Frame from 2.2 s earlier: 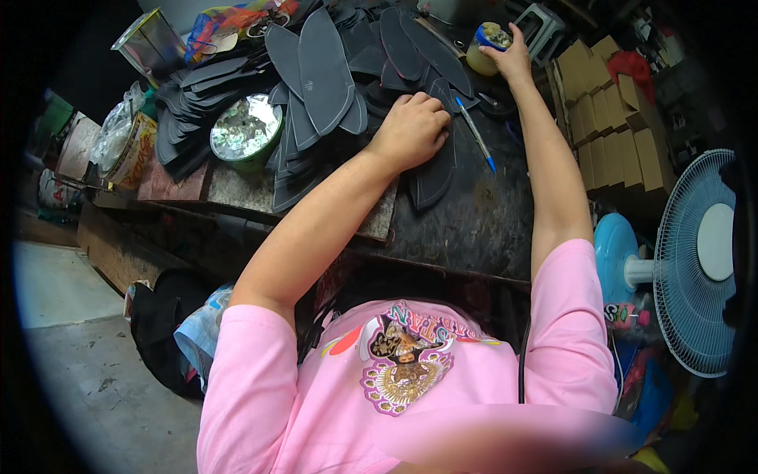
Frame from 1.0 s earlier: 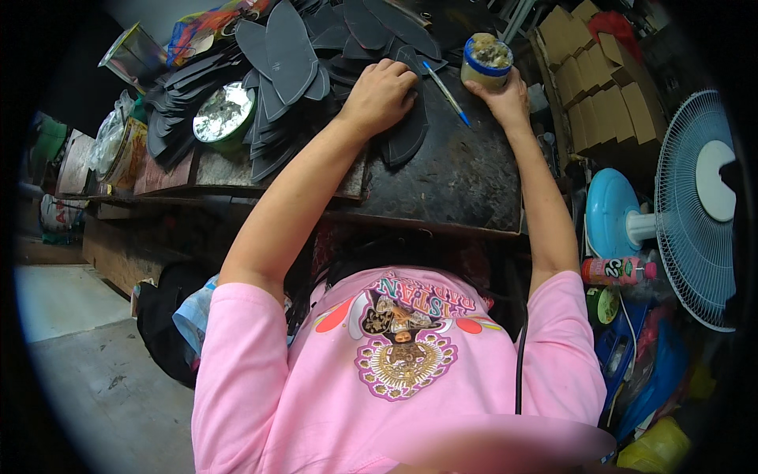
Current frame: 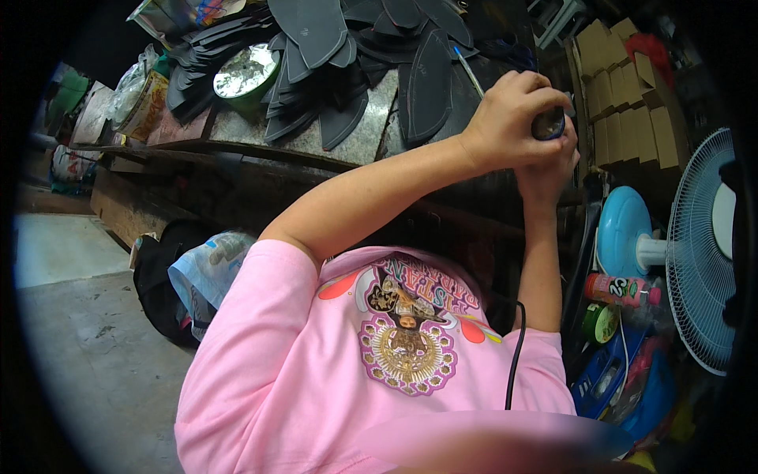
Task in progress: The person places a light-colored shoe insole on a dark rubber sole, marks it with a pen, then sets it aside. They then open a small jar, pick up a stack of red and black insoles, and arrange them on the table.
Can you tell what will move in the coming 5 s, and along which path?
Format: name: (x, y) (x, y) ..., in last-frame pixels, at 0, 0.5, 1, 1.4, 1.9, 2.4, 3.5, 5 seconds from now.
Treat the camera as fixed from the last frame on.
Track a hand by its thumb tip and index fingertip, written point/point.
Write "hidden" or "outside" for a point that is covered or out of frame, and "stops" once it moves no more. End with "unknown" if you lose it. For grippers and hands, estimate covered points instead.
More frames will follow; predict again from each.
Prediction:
small clear jar of yellow glue: (545, 133) (523, 128) (519, 138) (527, 114) (523, 98) (519, 104) (521, 103) (516, 82)
blue glue-crusted jar lid: (547, 121) (529, 106) (529, 103) (531, 82) (533, 75) (527, 73) (532, 76) (519, 52)
left hand: (557, 142)/(564, 106) (550, 143)/(525, 37) (542, 135)/(540, 89) (550, 112)/(525, 51) (548, 94)/(520, 40) (538, 108)/(521, 42) (543, 113)/(521, 37) (510, 42)/(495, 50)
right hand: (502, 132)/(554, 108) (492, 133)/(551, 106) (497, 141)/(532, 108) (499, 122)/(544, 94) (494, 109)/(528, 85) (556, 92)/(557, 69) (552, 89)/(551, 82) (498, 89)/(541, 70)

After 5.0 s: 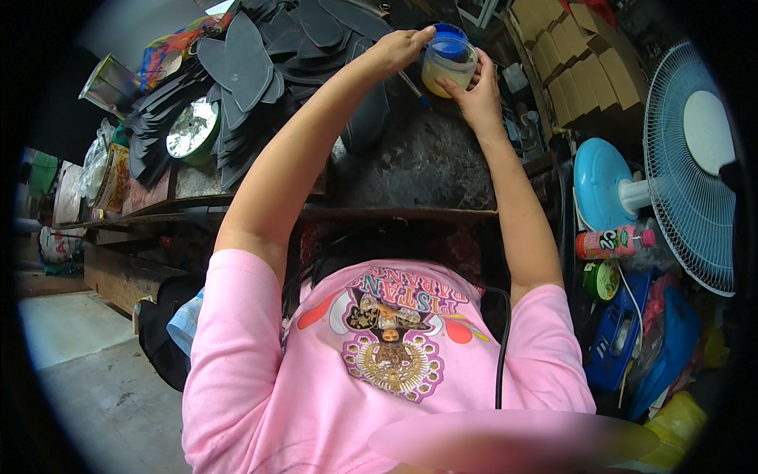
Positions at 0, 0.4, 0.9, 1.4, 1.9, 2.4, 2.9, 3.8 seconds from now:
pair of red and black insoles: (368, 107) (368, 107) (368, 107) (368, 107) (368, 107) (368, 107) (353, 106) (454, 165)
left hand: (434, 30)/(424, 42) (414, 84)/(413, 57) (459, 78)/(428, 19) (466, 93)/(456, 25) (457, 77)/(432, 24) (377, 109)/(374, 64) (339, 128)/(368, 101) (468, 146)/(459, 100)
right hand: (434, 79)/(474, 48) (439, 78)/(476, 42) (480, 84)/(477, 48) (490, 105)/(467, 69) (476, 51)/(478, 42) (513, 101)/(508, 67) (410, 101)/(399, 62) (472, 173)/(518, 123)

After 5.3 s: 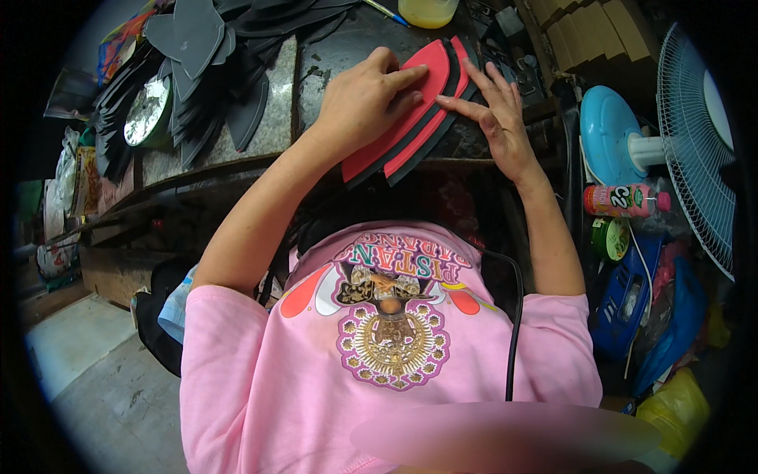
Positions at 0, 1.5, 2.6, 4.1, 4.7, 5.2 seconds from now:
pair of red and black insoles: (417, 114) (422, 109) (416, 111) (405, 124) stops
left hand: (416, 99)/(422, 72) (422, 101)/(424, 71) (424, 102)/(427, 70) (367, 44)/(369, 25) (367, 46)/(367, 37) (356, 26)/(362, 10)
right hand: (492, 117)/(449, 93) (463, 62)/(464, 36) (464, 54)/(448, 33) outside outside (487, 34)/outside

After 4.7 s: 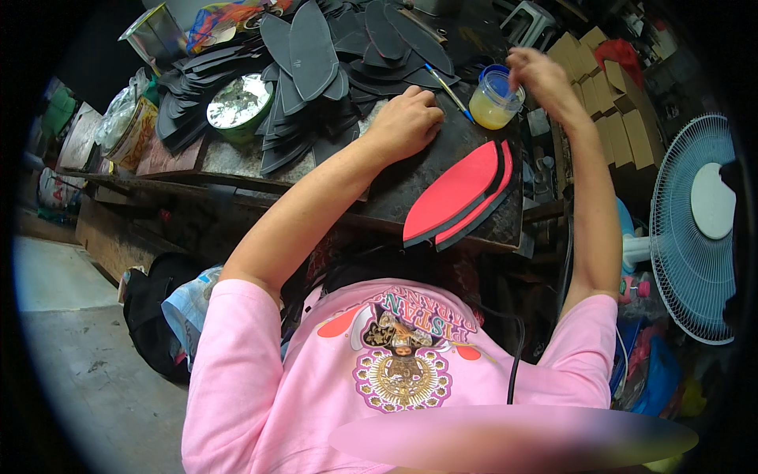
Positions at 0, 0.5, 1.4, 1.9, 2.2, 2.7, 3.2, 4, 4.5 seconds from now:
red and black insole: hidden hidden (520, 127) (446, 195) (438, 195) stops
left hand: (436, 129)/(437, 121) (435, 110)/(444, 98) (487, 36)/(488, 31) (456, 176)/(473, 141) (448, 177)/(462, 154) (447, 179)/(461, 156) (447, 180)/(462, 156) (446, 180)/(463, 154) (452, 185)/(464, 151)
right hand: (509, 61)/(499, 67) (540, 152)/(534, 117) (516, 198)/(589, 138) (505, 188)/(510, 158) (499, 165)/(495, 148) (488, 160)/(482, 141) (516, 191)/(486, 169) (466, 231)/(477, 185) (531, 254)/(531, 229)

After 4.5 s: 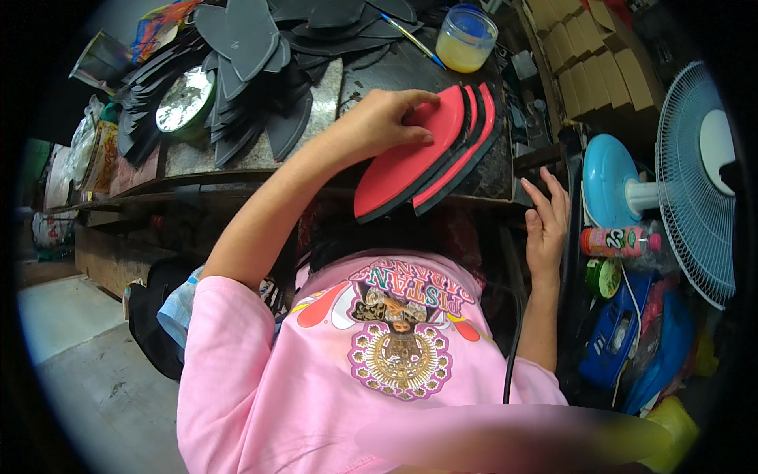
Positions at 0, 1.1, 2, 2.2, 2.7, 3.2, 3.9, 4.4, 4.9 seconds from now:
red and black insole: (411, 156) (401, 172) stops
red and black insole: hidden (313, 5) (308, 0) (348, 114) (376, 151) stops
left hand: (428, 139)/(437, 100) (334, 35)/(331, 22) outside (447, 24)/(459, 5) (405, 119)/(411, 100) (407, 123)/(412, 101) stops
right hand: (526, 208)/(524, 180) (511, 119)/(517, 82) (525, 26)/(506, 9) (568, 53)/(528, 22) (498, 117)/(471, 97) (442, 107)/(441, 87) (442, 109)/(444, 86) (455, 150)/(453, 130) (448, 29)/(466, 34)

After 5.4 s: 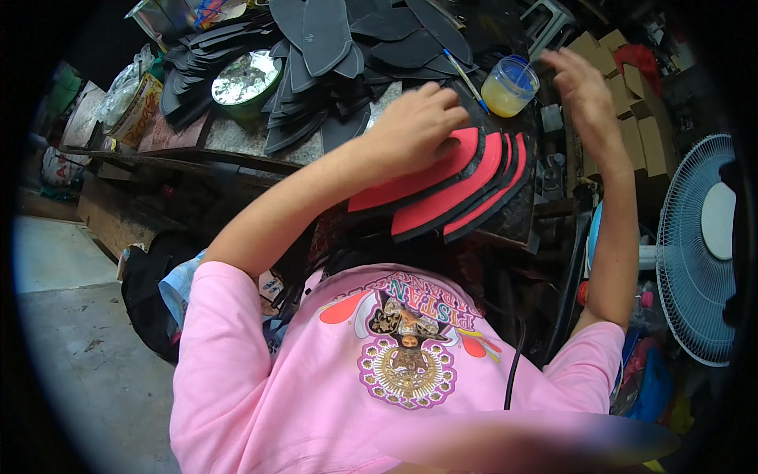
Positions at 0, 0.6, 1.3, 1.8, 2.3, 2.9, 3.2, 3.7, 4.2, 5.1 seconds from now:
red and black insole: (415, 178) (435, 187) stops
red and black insole: (406, 50) (424, 37) (498, 123) (428, 153) (414, 172) (413, 176) (413, 174) (413, 176) (415, 169) (415, 169)
left hand: (452, 144)/(463, 121) (410, 35)/(417, 28) (463, 79)/(456, 55) (457, 128)/(467, 102) (434, 150)/(443, 140) (428, 152)/(442, 137) (427, 152)/(442, 137) (429, 154)/(443, 139) (436, 126)/(437, 113) (447, 45)/(453, 39)
right hand: (563, 77)/(552, 76) (550, 153)/(554, 110) (506, 132)/(551, 76) (525, 152)/(542, 102) (485, 144)/(481, 126) (473, 175)/(470, 146) (470, 172)/(471, 147) (456, 190)/(466, 147) (536, 85)/(531, 76) (559, 93)/(536, 80)

